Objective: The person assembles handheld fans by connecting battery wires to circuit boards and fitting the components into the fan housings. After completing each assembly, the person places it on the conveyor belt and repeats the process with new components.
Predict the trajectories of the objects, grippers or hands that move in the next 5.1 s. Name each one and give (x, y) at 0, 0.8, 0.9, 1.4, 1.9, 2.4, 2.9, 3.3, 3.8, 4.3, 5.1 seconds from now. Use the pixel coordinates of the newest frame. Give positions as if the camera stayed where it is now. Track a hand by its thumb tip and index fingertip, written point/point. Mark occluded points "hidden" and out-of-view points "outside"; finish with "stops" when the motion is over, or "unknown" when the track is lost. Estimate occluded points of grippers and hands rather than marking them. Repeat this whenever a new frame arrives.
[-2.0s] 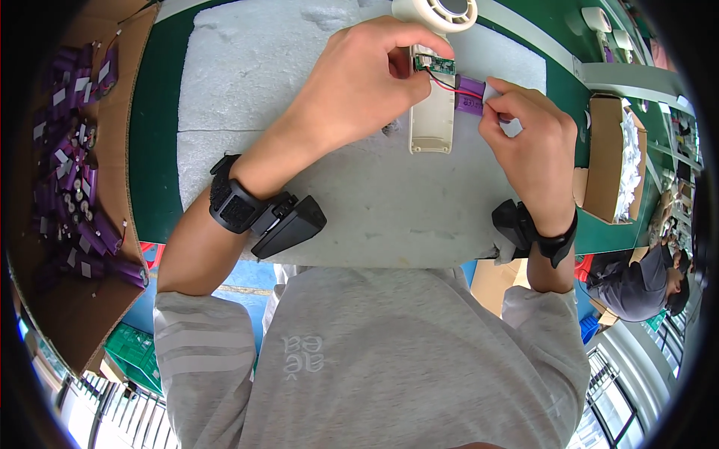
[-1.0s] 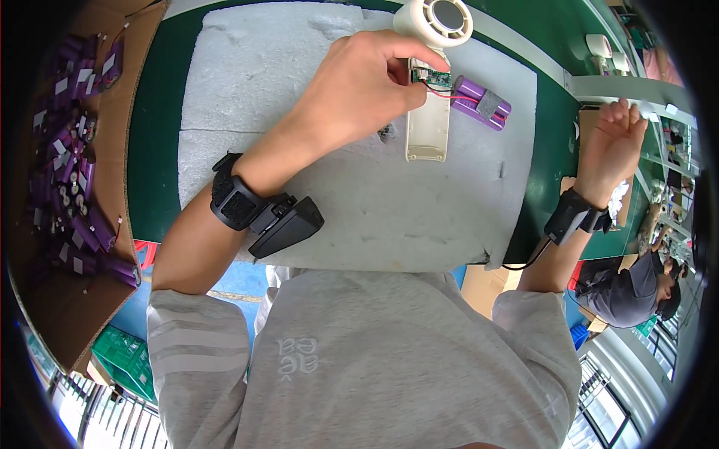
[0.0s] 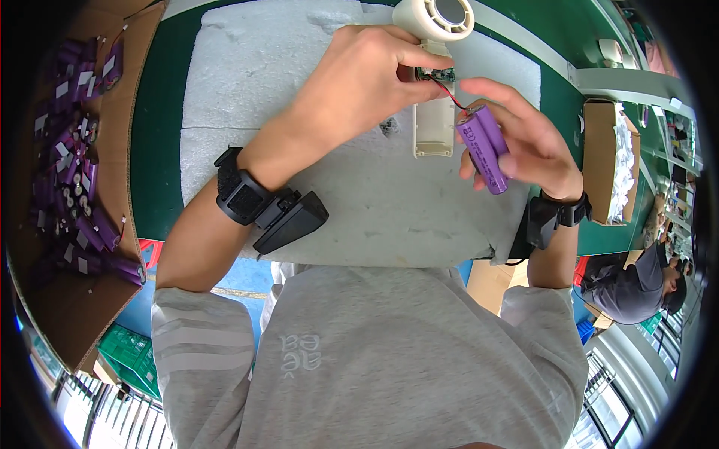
cream handheld fan housing: (434, 92) (430, 93) (428, 92) (428, 81) (429, 82) (429, 62) (435, 69) outside outside stops
purple battery pack: (485, 148) (467, 135) (455, 132) (439, 124) (437, 117) (432, 107) (431, 118) (447, 30) outside stops
cream handheld fan housing: hidden hidden hidden hidden hidden hidden hidden hidden outside hidden (456, 76)
purple battery pack: (111, 67) (111, 67) (111, 67) (111, 67) (111, 67) (111, 67) (111, 67) (111, 67) (111, 67) (111, 67) outside
left hand: (430, 85)/(450, 62) (437, 85)/(455, 60) (434, 84)/(452, 60) (429, 80)/(455, 61) (423, 62)/(462, 52) (425, 97)/(441, 69) (425, 118)/(445, 78) (414, 63)/(421, 12) outside outside (130, 29)/(124, 27)
right hand: (498, 166)/(463, 86) (475, 180)/(461, 94) (464, 179)/(451, 97) (445, 158)/(441, 98) (445, 155)/(443, 109) (436, 149)/(442, 80) (436, 162)/(438, 100) (449, 83)/(461, 28) (454, 81)/(454, 67) (461, 75)/(461, 57) (459, 89)/(477, 32)

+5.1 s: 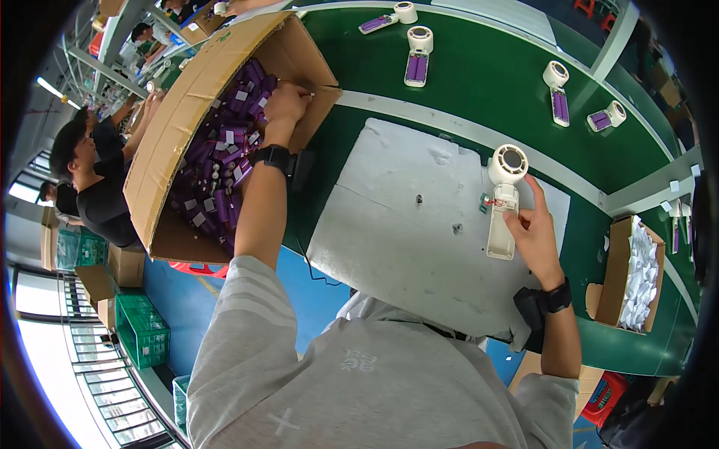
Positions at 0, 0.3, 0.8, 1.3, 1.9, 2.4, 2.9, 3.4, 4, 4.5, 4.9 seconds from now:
purple battery pack: (340, 84) (364, 72) (541, 225) (519, 225) (523, 231) (522, 231) (521, 230) (517, 235) (523, 239) stops
left hand: (307, 91)/(302, 85) (345, 77)/(348, 75) (512, 190)/(512, 179) (491, 218)/(495, 208) (484, 213)/(498, 204) (480, 211)/(499, 205) (484, 217)/(499, 210) (483, 214)/(491, 205) (478, 222)/(489, 210) (491, 216)/(495, 209) (484, 215)/(499, 204)
right hand: (510, 214)/(527, 172) (518, 206)/(542, 171) (521, 215)/(528, 197) (500, 216)/(502, 205) (503, 225)/(501, 217) (503, 228)/(502, 220) (502, 227)/(502, 221) (496, 228)/(496, 215) (498, 227)/(496, 215) (501, 218)/(500, 210) (495, 220)/(493, 214)

